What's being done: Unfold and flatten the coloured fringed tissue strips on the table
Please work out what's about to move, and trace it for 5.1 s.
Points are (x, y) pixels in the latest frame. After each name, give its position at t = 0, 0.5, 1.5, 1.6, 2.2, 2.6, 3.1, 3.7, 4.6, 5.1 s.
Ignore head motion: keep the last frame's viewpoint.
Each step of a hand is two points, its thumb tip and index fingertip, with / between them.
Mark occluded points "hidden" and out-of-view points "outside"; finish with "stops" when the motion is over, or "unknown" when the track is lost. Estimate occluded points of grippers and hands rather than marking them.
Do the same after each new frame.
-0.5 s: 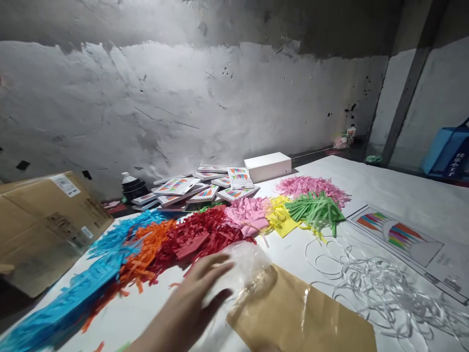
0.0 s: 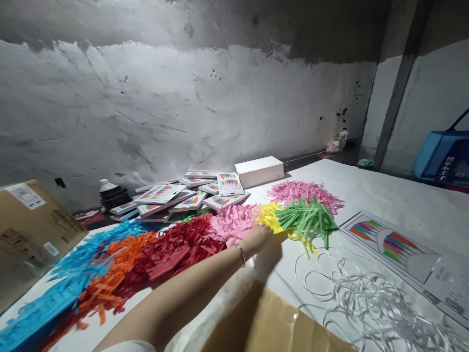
stack of yellow fringed tissue: (271, 218) outside outside outside outside outside outside outside outside (252, 216)
left hand: (278, 236)/(277, 228) (227, 315)/(235, 315) outside outside outside outside outside outside unknown

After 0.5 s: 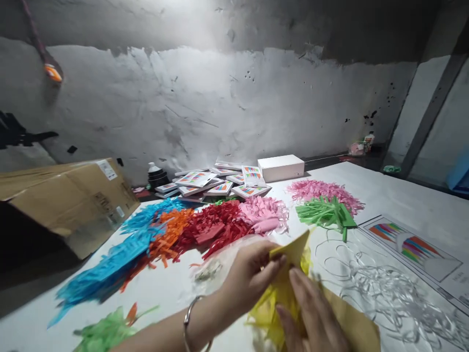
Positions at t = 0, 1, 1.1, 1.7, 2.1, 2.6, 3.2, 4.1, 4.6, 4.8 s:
stack of yellow fringed tissue: (286, 284) outside outside outside outside outside outside outside (278, 205) (291, 204)
yellow fringed tissue strip: hidden hidden hidden hidden hidden hidden hidden (280, 337) (292, 313) (297, 303)
left hand: (284, 255)/(284, 260) outside outside/(181, 351) outside outside outside outside outside (266, 170)/(269, 171) (289, 178)/(291, 180)
right hand: (275, 309)/(279, 283) (201, 290)/(207, 277) (196, 291)/(202, 277) outside outside outside outside (290, 305)/(298, 301) unknown

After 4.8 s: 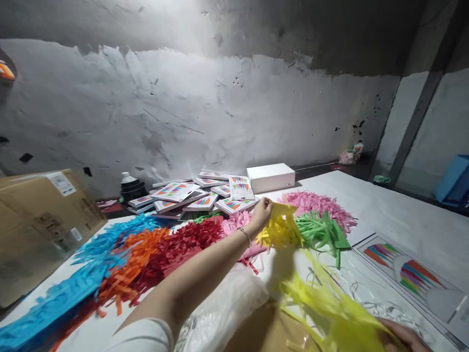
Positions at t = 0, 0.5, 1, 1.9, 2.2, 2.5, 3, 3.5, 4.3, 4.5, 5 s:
stack of yellow fringed tissue: (280, 223) (285, 235) stops
left hand: (276, 197)/(279, 199) outside unknown

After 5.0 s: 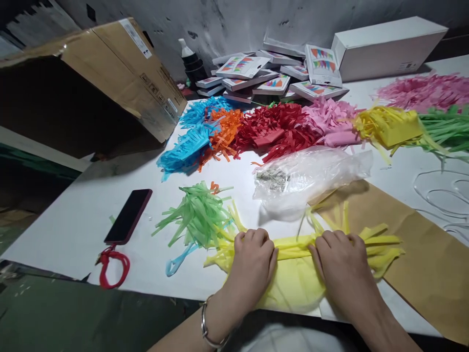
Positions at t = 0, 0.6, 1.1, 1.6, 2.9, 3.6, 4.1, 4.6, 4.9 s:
yellow fringed tissue strip: (295, 248) (289, 253) (297, 259) (294, 257) (301, 260) (300, 250) (315, 255) (347, 265) (331, 250)
yellow fringed tissue strip: (295, 284) (295, 284) (295, 284) (295, 284) (295, 284) (295, 284) (313, 259) (292, 255) (292, 255)
left hand: (273, 247)/(272, 253) (280, 255)/(284, 259) (276, 254)/(277, 260) (282, 256)/(285, 261) (281, 257)/(286, 264) (292, 257)/(287, 266) (298, 281)/(304, 259) (344, 313)/(368, 289) (348, 260)/(320, 256)
right hand: (315, 244)/(317, 256) (296, 257)/(293, 262) (321, 262)/(317, 267) (307, 263)/(300, 267) (327, 266)/(314, 265) (311, 262)/(301, 261) unknown

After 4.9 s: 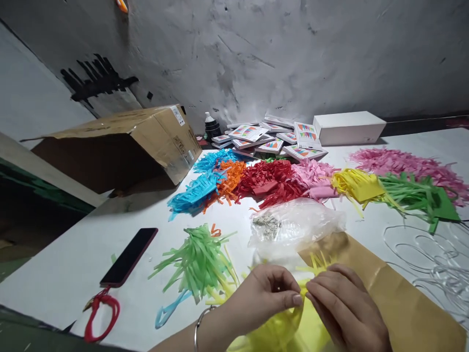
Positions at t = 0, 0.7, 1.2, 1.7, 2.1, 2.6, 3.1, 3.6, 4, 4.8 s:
yellow fringed tissue strip: (303, 295) (295, 292) (306, 284) (312, 269) (309, 272) (307, 270) (306, 264) (307, 281) (297, 300) (298, 307)
clear plastic bag of ties: (296, 226) (296, 226) (296, 226) (303, 232) (302, 233) stops
left hand: (312, 302)/(298, 302) (288, 270)/(284, 280) (293, 290)/(290, 287) (288, 228)/(292, 233) (285, 225)/(287, 232) (286, 226)/(291, 229) (300, 240)/(298, 242) (298, 263)/(298, 268) (293, 280)/(293, 287) (302, 311)/(287, 313)
right hand: (320, 295)/(310, 293) (293, 280)/(288, 281) (298, 240)/(298, 251) (311, 251)/(312, 263) (310, 252)/(310, 263) (311, 254)/(310, 263) (312, 251)/(313, 263) (314, 279)/(308, 282) (305, 300)/(304, 316) (296, 321)/(289, 318)

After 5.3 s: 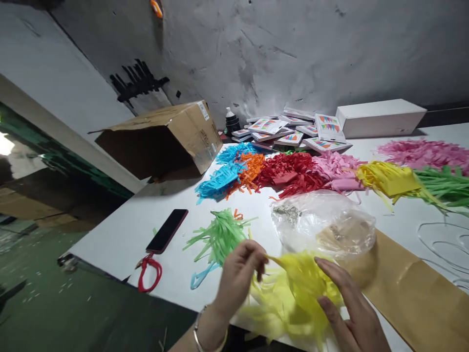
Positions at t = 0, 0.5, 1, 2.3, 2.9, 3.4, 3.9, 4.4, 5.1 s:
yellow fringed tissue strip: (300, 274) (233, 218) stops
yellow fringed tissue strip: (282, 313) (293, 298) (305, 293) (302, 286) (303, 287) (300, 291) (292, 289) (296, 288) (300, 297)
left hand: (263, 250)/(261, 258) (290, 302)/(288, 285) (292, 309)/(303, 315) (286, 276)/(283, 281) (296, 292)/(301, 292) (278, 284)/(280, 295) (278, 283)/(276, 288) (277, 285)/(284, 280) (279, 289)/(278, 298)
right hand: (320, 297)/(316, 266) (307, 310)/(305, 290) (333, 338)/(314, 307) (323, 313)/(306, 299) (311, 296)/(302, 295) (323, 294)/(321, 305) (309, 291)/(302, 300) (310, 293)/(303, 299) (324, 296)/(321, 305)

